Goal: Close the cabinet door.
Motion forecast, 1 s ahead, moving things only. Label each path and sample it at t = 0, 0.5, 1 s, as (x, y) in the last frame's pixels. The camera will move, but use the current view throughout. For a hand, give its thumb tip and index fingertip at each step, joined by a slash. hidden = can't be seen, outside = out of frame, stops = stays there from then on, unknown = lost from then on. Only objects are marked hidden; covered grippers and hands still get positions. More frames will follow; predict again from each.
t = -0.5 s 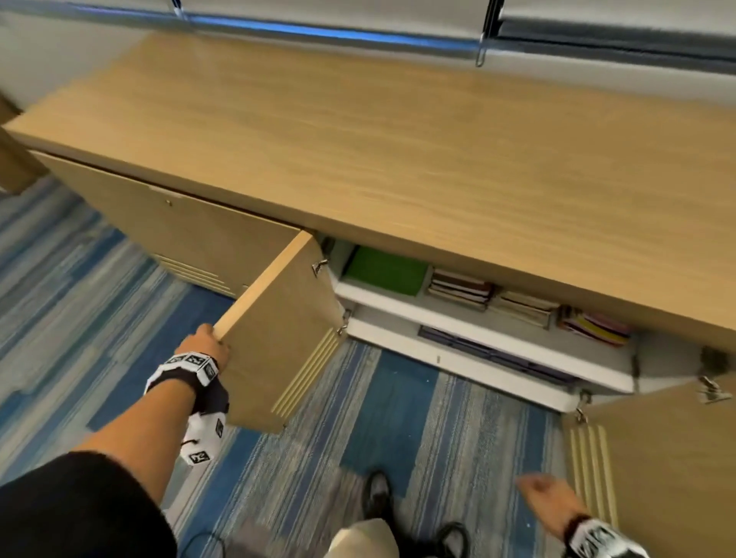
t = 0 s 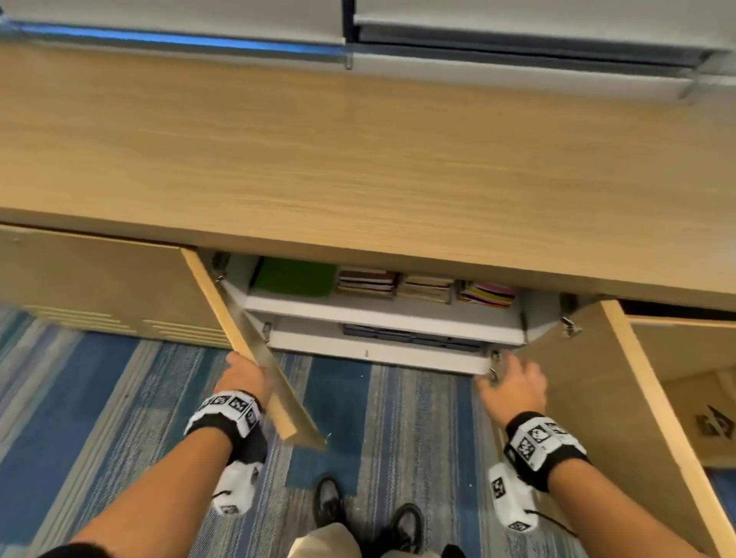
wooden cabinet door with vent slats: (255, 351) (287, 329) (271, 320)
wooden cabinet door with vent slats: (604, 420) (579, 427) (494, 331)
left hand: (261, 369)/(241, 370) (318, 323)/(301, 331) (321, 323)/(303, 330)
right hand: (480, 376)/(505, 354) (632, 489)/(642, 492) (444, 328)/(436, 329)

